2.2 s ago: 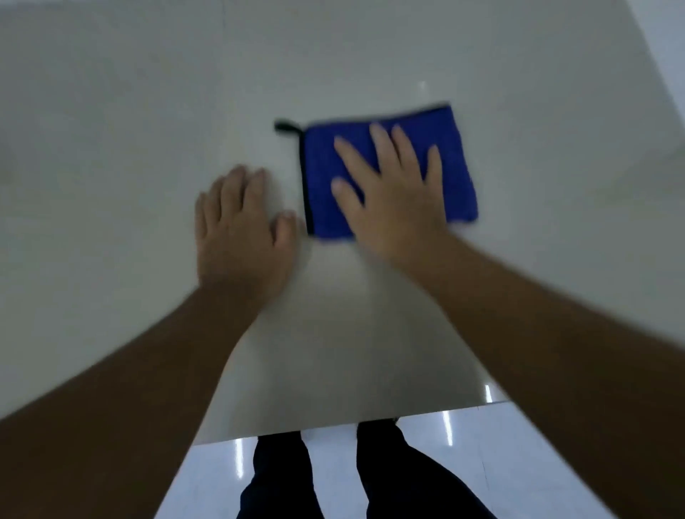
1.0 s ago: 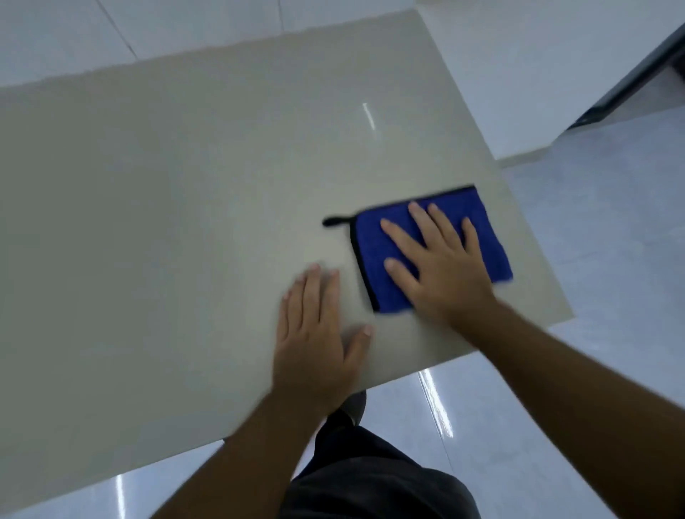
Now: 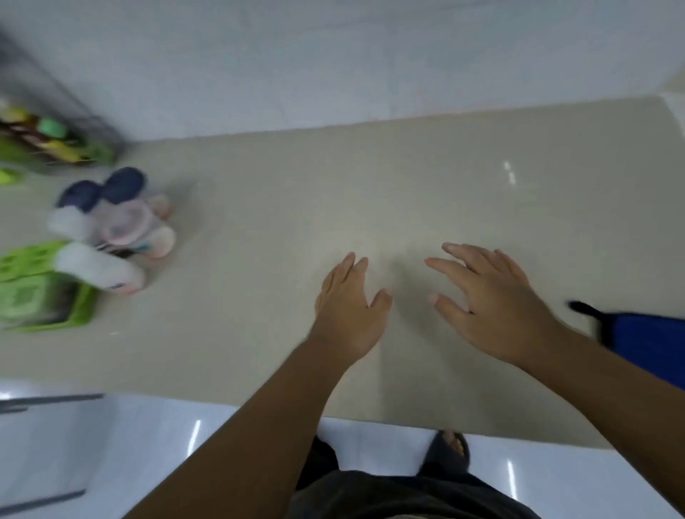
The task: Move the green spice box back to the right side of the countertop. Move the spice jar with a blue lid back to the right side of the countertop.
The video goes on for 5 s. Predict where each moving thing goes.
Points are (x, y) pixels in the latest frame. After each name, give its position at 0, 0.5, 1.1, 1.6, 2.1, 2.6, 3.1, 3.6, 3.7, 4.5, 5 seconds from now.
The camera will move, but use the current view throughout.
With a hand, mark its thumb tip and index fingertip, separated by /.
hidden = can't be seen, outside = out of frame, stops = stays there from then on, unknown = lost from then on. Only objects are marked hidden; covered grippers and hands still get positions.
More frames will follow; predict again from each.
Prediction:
green spice box: (41, 289) (41, 289) (33, 287) outside (235, 235) (280, 144) (277, 127) stops
blue-lidded spice jar: (81, 199) (81, 199) (81, 199) (81, 199) (81, 199) (81, 199) (81, 199) (81, 199) (86, 204) (169, 107) (340, 117)
blue-lidded spice jar: (131, 189) (131, 189) (131, 189) (131, 189) (131, 189) (131, 189) (131, 189) (131, 189) (126, 189) (277, 107) (386, 115)
left hand: (386, 284)/(362, 254) outside outside/(4, 302) outside (193, 255)/(203, 241) (249, 153)/(240, 154) (226, 122)/(217, 138) (86, 191)/(72, 176) (97, 201)/(84, 186) (167, 101)/(166, 63) (352, 125)/(345, 95)
right hand: (435, 296)/(428, 262) (69, 306)/(76, 304) (30, 304)/(50, 297) outside (259, 252)/(265, 251) (300, 152)/(305, 154) (292, 122)/(315, 134) (91, 191)/(103, 152) (94, 200)/(104, 155) (255, 113)/(268, 83) (372, 123)/(385, 91)

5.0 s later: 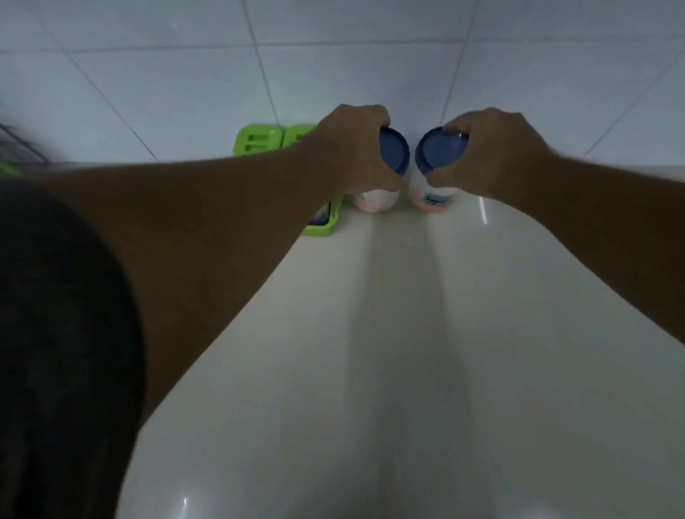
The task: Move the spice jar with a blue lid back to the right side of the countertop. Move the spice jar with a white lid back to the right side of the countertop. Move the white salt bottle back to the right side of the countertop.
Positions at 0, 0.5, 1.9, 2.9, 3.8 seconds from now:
blue-lidded spice jar: (379, 169) (371, 162) hidden (388, 144) (388, 144)
blue-lidded spice jar: (438, 169) (420, 160) hidden (428, 157) (428, 157)
white-lidded jar with dark label: hidden hidden outside (461, 208) (517, 171)
clear jar with red-rimmed lid: hidden hidden (15, 320) (564, 182) (553, 162)
left hand: (400, 184)/(385, 137) (398, 167)/(361, 142) outside (449, 210)/(454, 166) (432, 169)/(431, 130)
right hand: (425, 182)/(440, 137) (408, 162)/(422, 133) outside (554, 211)/(561, 136) (493, 206)/(499, 158)

